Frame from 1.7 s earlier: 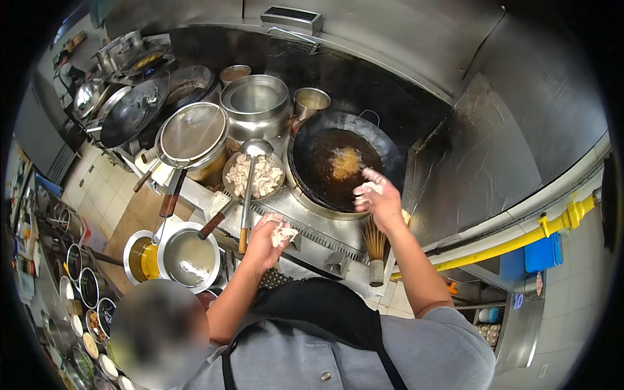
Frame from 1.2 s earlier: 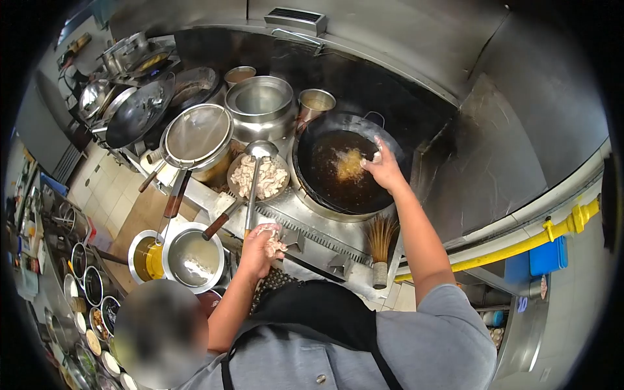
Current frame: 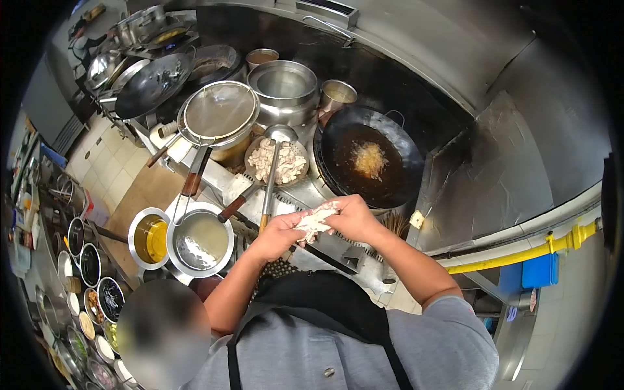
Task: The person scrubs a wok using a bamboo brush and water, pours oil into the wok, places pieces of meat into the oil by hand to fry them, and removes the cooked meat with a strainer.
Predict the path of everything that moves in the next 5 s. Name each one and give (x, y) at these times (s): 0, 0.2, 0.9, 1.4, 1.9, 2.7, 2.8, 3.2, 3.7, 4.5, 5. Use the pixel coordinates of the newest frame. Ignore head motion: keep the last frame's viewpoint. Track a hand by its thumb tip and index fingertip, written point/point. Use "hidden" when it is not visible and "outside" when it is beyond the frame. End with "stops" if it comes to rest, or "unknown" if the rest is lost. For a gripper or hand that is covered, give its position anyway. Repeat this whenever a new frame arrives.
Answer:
fine mesh strainer with wire handle: (219, 112) (219, 112) (219, 112) (219, 112) (219, 112) (219, 112) (219, 112) (219, 112) (254, 103) (384, 157) (368, 158)
handful of battered raw meat: (315, 222) (326, 222) (329, 218) (299, 225) (280, 218) (196, 249) (190, 242) (208, 216) (246, 247) (280, 247) (276, 250)
small clump of battered meat: hidden hidden (357, 209) (393, 182) (399, 154) (326, 149) hidden hidden hidden hidden hidden
left hand: (308, 232)/(318, 216) (313, 231)/(322, 222) (321, 220)/(326, 216) (290, 212)/(298, 215) (286, 222)/(283, 215) (205, 253)/(198, 252) (198, 246)/(190, 245) (216, 229)/(211, 223) (250, 255)/(243, 249) (285, 254)/(276, 249) (282, 257)/(273, 254)
right hand: (326, 220)/(316, 215) (338, 216)/(331, 211) (356, 217)/(350, 215) (396, 174)/(389, 175) (399, 144)/(398, 155) (320, 154)/(324, 150) (284, 176)/(290, 172) (225, 163)/(220, 177) (278, 169)/(278, 174) (402, 212)/(404, 217) (396, 225)/(399, 230)

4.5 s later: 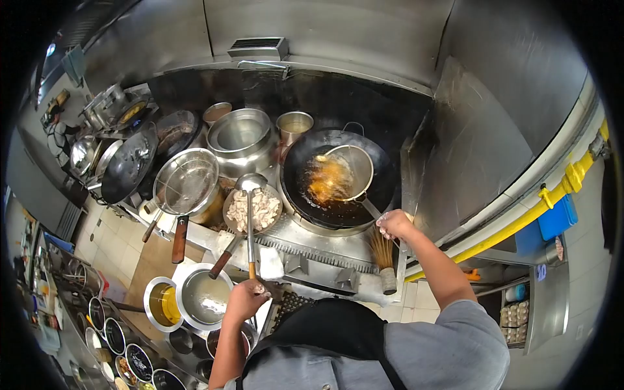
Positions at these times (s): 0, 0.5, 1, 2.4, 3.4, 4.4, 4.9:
fine mesh strainer with wire handle: (347, 174) (330, 181) (364, 167) (329, 169) (370, 177) (326, 180) (326, 179)
handful of battered raw meat: (261, 291) (260, 294) (258, 294) (255, 291) (250, 298) (256, 292) (256, 292)
left hand: (268, 296)/(259, 293) (266, 299)/(258, 298) (265, 300)/(257, 299) (264, 298)/(256, 296) (259, 304)/(252, 305) (264, 298)/(257, 297) (264, 298)/(257, 298)
right hand: (378, 222)/(381, 227) (374, 237)/(378, 242) (389, 223)/(390, 228) (373, 228)/(375, 232) (395, 232)/(397, 238) (366, 244)/(368, 247) (367, 244)/(368, 249)

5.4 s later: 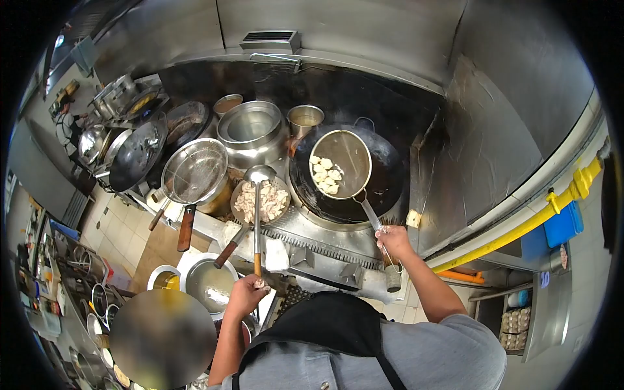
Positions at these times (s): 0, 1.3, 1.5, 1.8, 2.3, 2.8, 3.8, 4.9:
fine mesh strainer with wire handle: (341, 166) (375, 166) (378, 166) (384, 166) (383, 162) (386, 164) (355, 183) (355, 183)
handful of battered raw meat: (260, 284) (261, 284) (260, 283) (262, 284) (264, 283) (263, 283) (280, 250) (288, 259)
left hand: (268, 290)/(262, 289) (268, 291)/(262, 290) (269, 291)/(263, 290) (271, 291)/(264, 290) (272, 291)/(265, 289) (271, 291)/(264, 290) (282, 258)/(283, 237) (293, 267)/(288, 255)
right hand: (377, 234)/(377, 238) (396, 227)/(397, 230) (397, 225)/(397, 228) (399, 225)/(399, 227) (400, 224)/(400, 228) (400, 223)/(401, 225) (292, 259)/(285, 241) (295, 265)/(295, 254)

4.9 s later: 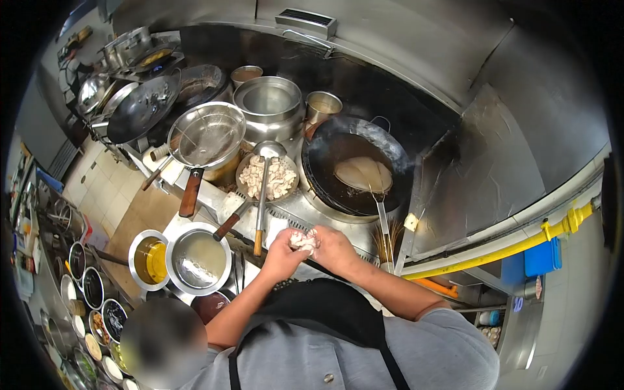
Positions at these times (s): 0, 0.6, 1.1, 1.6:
handful of battered raw meat: (303, 241) (309, 267) (327, 287) (295, 343)
small clump of battered meat: hidden hidden (385, 281) (402, 203)
left hand: (306, 249)/(303, 236) (311, 268)/(311, 268) (331, 285)/(336, 283) (296, 342)/(294, 337)
right hand: (311, 247)/(312, 236) (320, 272)/(318, 262) (386, 280)/(385, 279) (396, 215)/(403, 202)

